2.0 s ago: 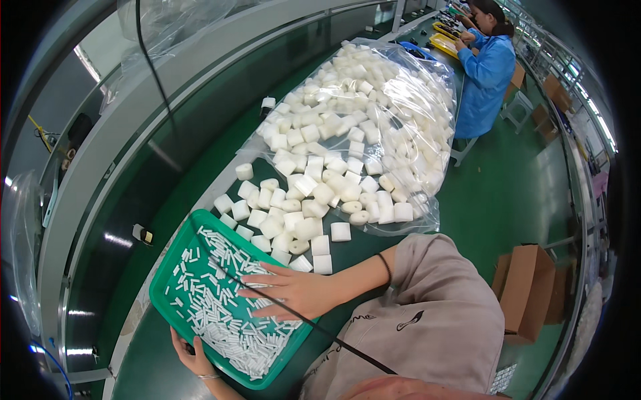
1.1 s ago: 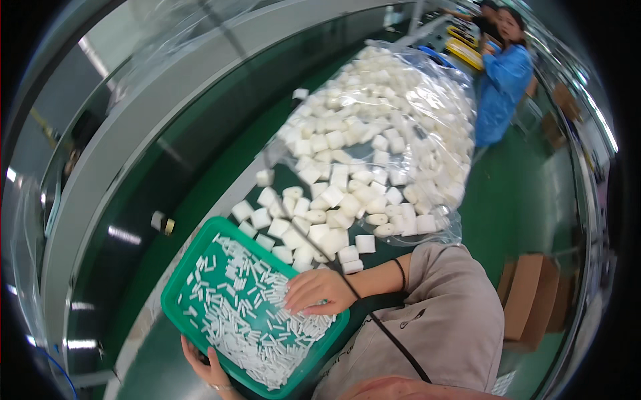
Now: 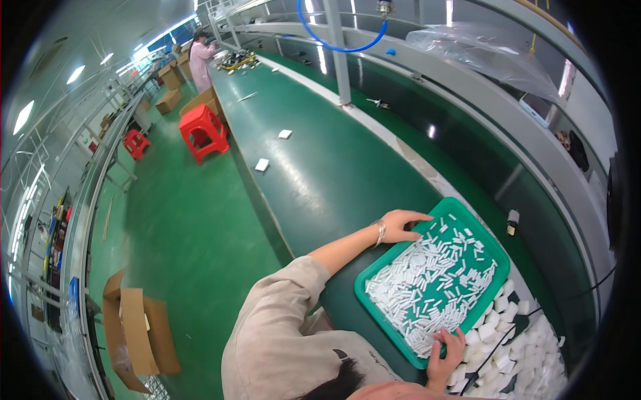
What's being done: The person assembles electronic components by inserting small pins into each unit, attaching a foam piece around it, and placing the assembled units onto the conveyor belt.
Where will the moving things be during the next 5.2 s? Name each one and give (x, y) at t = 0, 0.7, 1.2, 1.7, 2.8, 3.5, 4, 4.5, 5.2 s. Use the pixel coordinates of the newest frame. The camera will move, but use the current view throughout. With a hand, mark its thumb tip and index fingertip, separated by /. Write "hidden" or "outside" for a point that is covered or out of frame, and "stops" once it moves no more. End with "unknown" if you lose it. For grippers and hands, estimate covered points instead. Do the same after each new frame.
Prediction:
small circuit board unit with wires: (380, 103) (380, 103) (380, 103) (380, 103) (421, 120) (467, 247) (468, 249) (469, 251) (466, 273)
left hand: (417, 238)/(429, 215) (421, 225)/(431, 216) (423, 220)/(433, 212) (423, 222)/(432, 212) (422, 124)/(421, 112) (464, 254)/(464, 247) (462, 260)/(464, 251) (463, 261)/(464, 254) (450, 288)/(461, 277)
right hand: (437, 341)/(443, 329) (438, 335)/(454, 316) (431, 337)/(442, 320) (429, 334)/(438, 320) (412, 342)/(437, 317) (460, 298)/(467, 299) (465, 296)/(471, 294) (470, 297)/(473, 293) (458, 299)/(465, 296)

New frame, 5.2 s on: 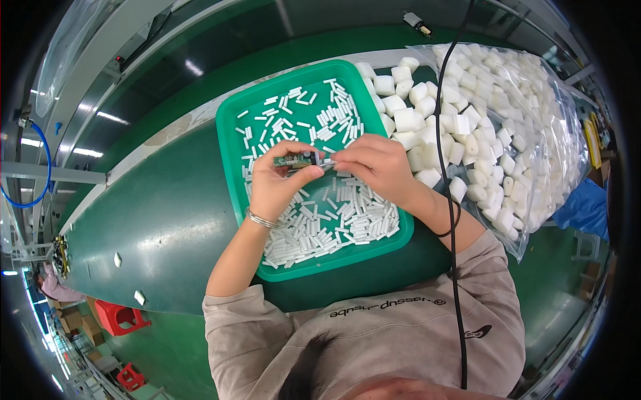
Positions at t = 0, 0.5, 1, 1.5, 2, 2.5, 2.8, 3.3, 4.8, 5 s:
small circuit board unit with wires: (297, 160) (298, 160) (293, 149) (287, 150) (309, 157) (295, 160) (298, 164) (293, 170) (199, 80) (199, 80)
small white tube pin: (327, 162) (337, 166) (329, 147) (314, 143) hidden hidden hidden hidden hidden hidden
white foam cylinder: hidden hidden (429, 99) (337, 145) (332, 152) (338, 153) (339, 158) (340, 163) (211, 70) (211, 70)
left hand: (321, 170)/(314, 148) (317, 169)/(311, 150) (305, 155)/(299, 135) (298, 154)/(287, 136) (322, 169)/(307, 150) (313, 165)/(301, 148) (314, 165)/(305, 146) (314, 172)/(307, 150) (185, 92)/(158, 93) (183, 96)/(151, 104)
right hand: (342, 164)/(342, 154) (378, 130)/(383, 114) (418, 118)/(414, 106) (347, 152)/(343, 129) (346, 163)/(349, 133) (341, 168)/(350, 148) (336, 171)/(348, 157) (336, 178)/(350, 165) (332, 180)/(326, 166) (330, 221)/(321, 196)

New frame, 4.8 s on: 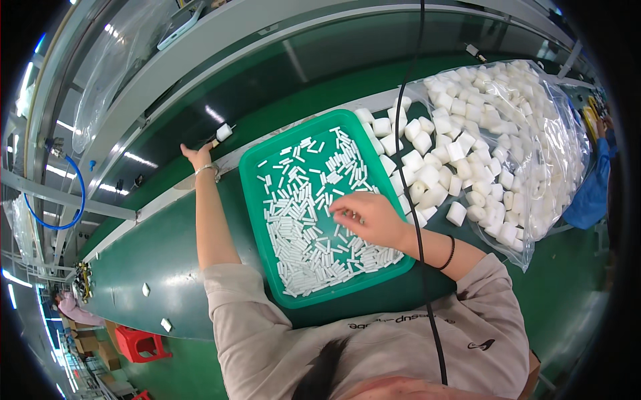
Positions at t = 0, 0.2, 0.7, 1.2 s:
left hand: (227, 133)/(203, 132) (226, 137)/(197, 141) (204, 144)/(194, 147) (177, 169)/(173, 167)
right hand: (352, 211)/(347, 199) (352, 247)/(344, 226) (353, 239)/(351, 229) (366, 212)/(354, 205)

